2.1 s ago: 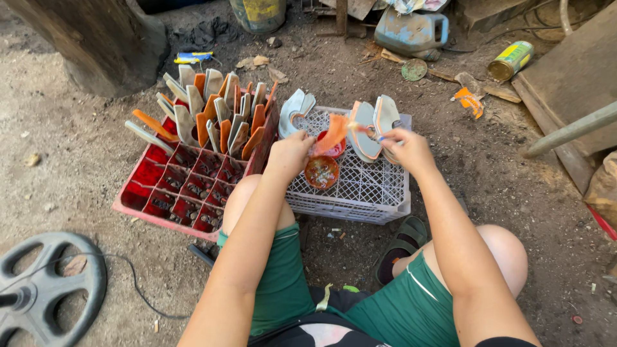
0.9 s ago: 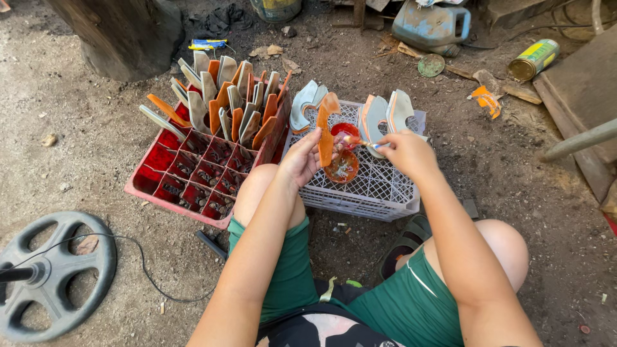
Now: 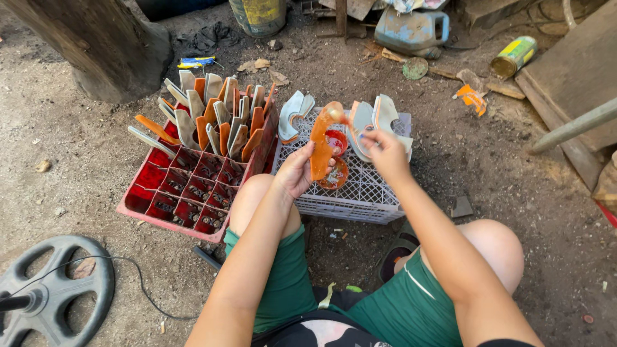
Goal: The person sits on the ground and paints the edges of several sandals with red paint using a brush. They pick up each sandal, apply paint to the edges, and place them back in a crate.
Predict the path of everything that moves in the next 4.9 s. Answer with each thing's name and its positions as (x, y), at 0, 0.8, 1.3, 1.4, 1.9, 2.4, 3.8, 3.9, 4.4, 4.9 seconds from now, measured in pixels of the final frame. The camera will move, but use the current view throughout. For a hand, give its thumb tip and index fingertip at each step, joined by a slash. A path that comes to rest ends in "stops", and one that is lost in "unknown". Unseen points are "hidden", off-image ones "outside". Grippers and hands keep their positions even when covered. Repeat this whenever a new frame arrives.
orange curved sandal piece: (320, 141) (315, 137) (314, 136) (315, 137) (320, 140) (317, 139) (314, 137) (311, 139) (311, 134) (306, 128)
blue-handled brush: (358, 131) (347, 133) (371, 121) (352, 132) (370, 119) (369, 122) (380, 117) (361, 128) (339, 151) (341, 151)
left hand: (311, 143)/(327, 143) (304, 140)/(321, 138) (301, 138)/(318, 136) (303, 140)/(321, 138) (308, 144)/(325, 144) (306, 142)/(322, 142) (300, 141)/(320, 140) (297, 139)/(319, 138) (300, 139)/(320, 138) (295, 139)/(312, 131)
right hand: (362, 143)/(364, 137) (358, 142)/(359, 137) (372, 135)/(371, 130) (367, 137)/(367, 132) (375, 134)/(375, 128) (375, 134)/(376, 127) (382, 128)/(381, 120) (374, 137)/(373, 128) (351, 161)/(349, 152) (355, 160)/(352, 153)

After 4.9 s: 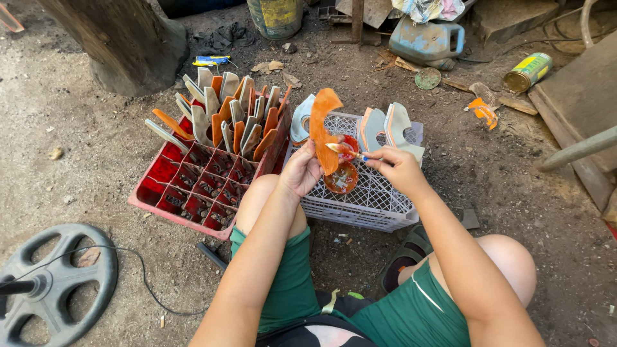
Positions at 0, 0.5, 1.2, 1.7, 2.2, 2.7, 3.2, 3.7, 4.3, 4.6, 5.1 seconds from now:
orange curved sandal piece: (321, 130) (331, 139) (336, 145) (330, 140) (313, 133) (317, 139) (161, 156) (156, 157) (167, 155) (159, 153) (158, 151)
blue-handled brush: (356, 154) (380, 126) (374, 130) (392, 131) (372, 153) (361, 156) (357, 154) (371, 156) stops
left hand: (310, 140)/(327, 133) (317, 146)/(338, 141) (324, 147)/(341, 146) (317, 145)/(335, 141) (304, 140)/(320, 135) (308, 143)/(324, 138) (154, 185)/(141, 157) (144, 163)/(138, 147) (156, 153)/(132, 114) (156, 147)/(129, 114) (155, 105)/(122, 74)
right hand: (368, 165)/(366, 157) (384, 145)/(383, 138) (381, 143)/(383, 137) (398, 140)/(398, 136) (391, 151)/(397, 165) (360, 149)/(375, 153) (338, 129)/(347, 127) (175, 151)/(178, 145) (184, 143)/(186, 142) (184, 144)/(186, 142) (220, 121)/(220, 109)

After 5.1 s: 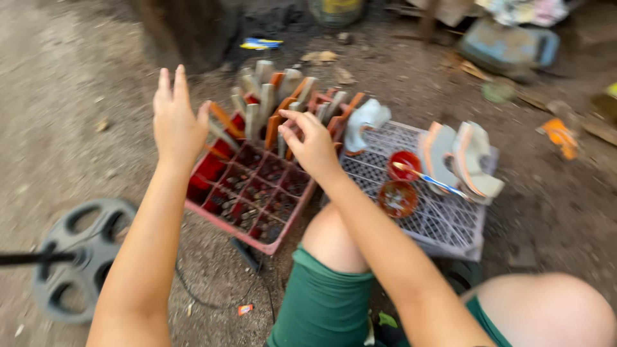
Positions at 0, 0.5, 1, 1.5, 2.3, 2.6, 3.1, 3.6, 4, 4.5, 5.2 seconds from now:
gray curved sandal piece: (472, 159) (472, 159) (474, 142) (473, 147) (460, 226) (452, 246) (431, 214) (407, 214) (401, 203) (417, 202) (408, 200)
pale orange curved sandal piece: hidden hidden hidden hidden (509, 265) (497, 281) (503, 276) (524, 262) (475, 246) (519, 293) (615, 346)
left hand: (212, 103)/(182, 65) (431, 146)/(420, 109) (424, 165)/(412, 144) (421, 165)/(410, 141) (417, 173)/(409, 152) (422, 182)/(415, 164) (439, 201)/(434, 192) (408, 183)/(410, 169) (396, 166)/(399, 154) (391, 160)/(406, 164) (400, 157)/(398, 154)
right hand: (284, 131)/(285, 116) (473, 170)/(476, 164) (452, 169)/(476, 163) (470, 162)/(484, 157) (450, 243)/(445, 243) (453, 246)/(428, 249) (436, 238)/(421, 240) (461, 231)/(445, 235) (441, 237)/(450, 227) (453, 246)/(467, 233) (441, 263)/(432, 196)

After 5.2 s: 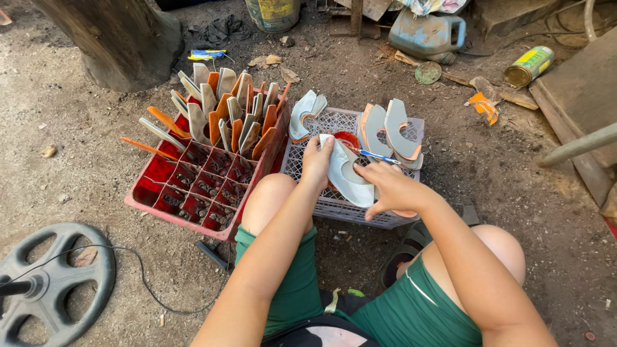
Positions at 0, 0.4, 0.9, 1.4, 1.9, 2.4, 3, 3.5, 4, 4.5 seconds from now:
blue-handled brush: (374, 155) (374, 155) (374, 155) (374, 155) (374, 155) (374, 155) (361, 151) (362, 148) (367, 145) (377, 133)
gray curved sandal piece: (340, 173) (337, 163) (343, 157) (348, 141) (379, 159) (342, 123) (333, 118) (336, 121) (336, 123) (330, 127)
left hand: (330, 138)/(330, 136) (319, 132)/(321, 125) (325, 127)/(331, 114) (357, 154)/(348, 126) (375, 189)/(353, 137) (337, 154)/(330, 136) (331, 151)/(320, 138) (333, 155)/(323, 140) (332, 155)/(324, 137) (322, 156)/(317, 141)
right hand: (368, 221)/(355, 165) (351, 193)/(353, 171) (352, 193)/(356, 173) (367, 175)/(375, 151) (417, 123)/(395, 139) (373, 139)/(377, 135) (373, 157)/(375, 152) (370, 155)/(375, 151) (374, 150)/(379, 146) (388, 138)/(386, 150)

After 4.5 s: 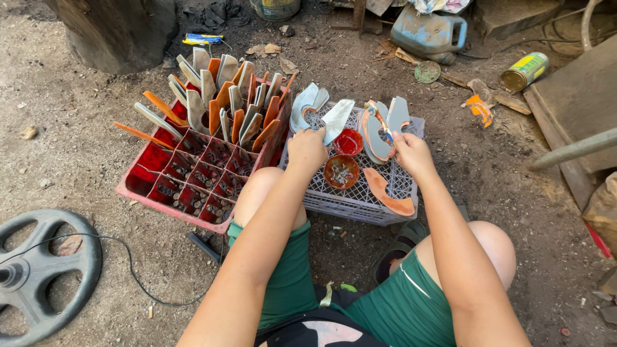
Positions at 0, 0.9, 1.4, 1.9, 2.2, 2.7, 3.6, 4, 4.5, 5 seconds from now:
blue-handled brush: (386, 128) (387, 130) (358, 165) (343, 169) (348, 173) (392, 145) (396, 145) (401, 138) (401, 137) (393, 146)
gray curved sandal piece: (335, 120) (343, 122) (334, 120) (337, 122) (337, 123) (340, 122) (353, 121) (359, 127) stops
left hand: (326, 149)/(322, 134) (323, 147)/(325, 136) (318, 145)/(318, 134) (321, 149)/(320, 139) (321, 149)/(319, 139) (318, 145)/(323, 132) (332, 148)/(336, 130) stops
right hand: (393, 134)/(390, 145) (380, 143)/(386, 143) (363, 174)/(371, 172) (357, 178)/(361, 178) (359, 181)/(365, 180) (401, 156)/(399, 158) (387, 152)/(392, 152) (385, 148)/(390, 149) stops

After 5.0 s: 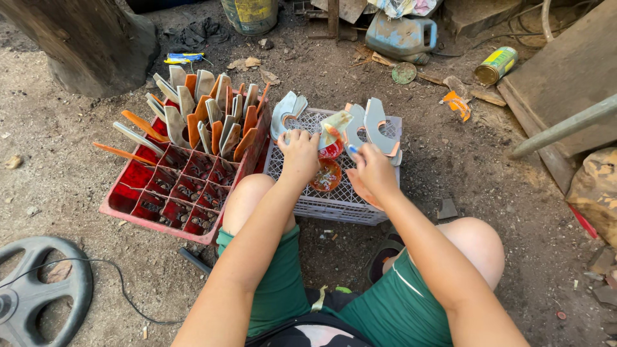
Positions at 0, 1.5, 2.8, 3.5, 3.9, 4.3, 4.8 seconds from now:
blue-handled brush: (350, 147) (364, 130) (348, 138) (357, 142) (334, 180) (334, 177) (371, 145)
gray curved sandal piece: (332, 129) (327, 129) (308, 127) (295, 124) (298, 124) stops
left hand: (312, 155)/(316, 136) (310, 155)/(311, 139) (291, 130)/(313, 132) (278, 128)/(301, 127) (281, 129)/(304, 129) stops
right hand: (358, 151)/(365, 151) (373, 140)/(373, 137) (353, 146)/(357, 143) (356, 148)/(359, 148) (343, 183)/(344, 177) (347, 176)/(344, 173) (380, 152)/(386, 147)

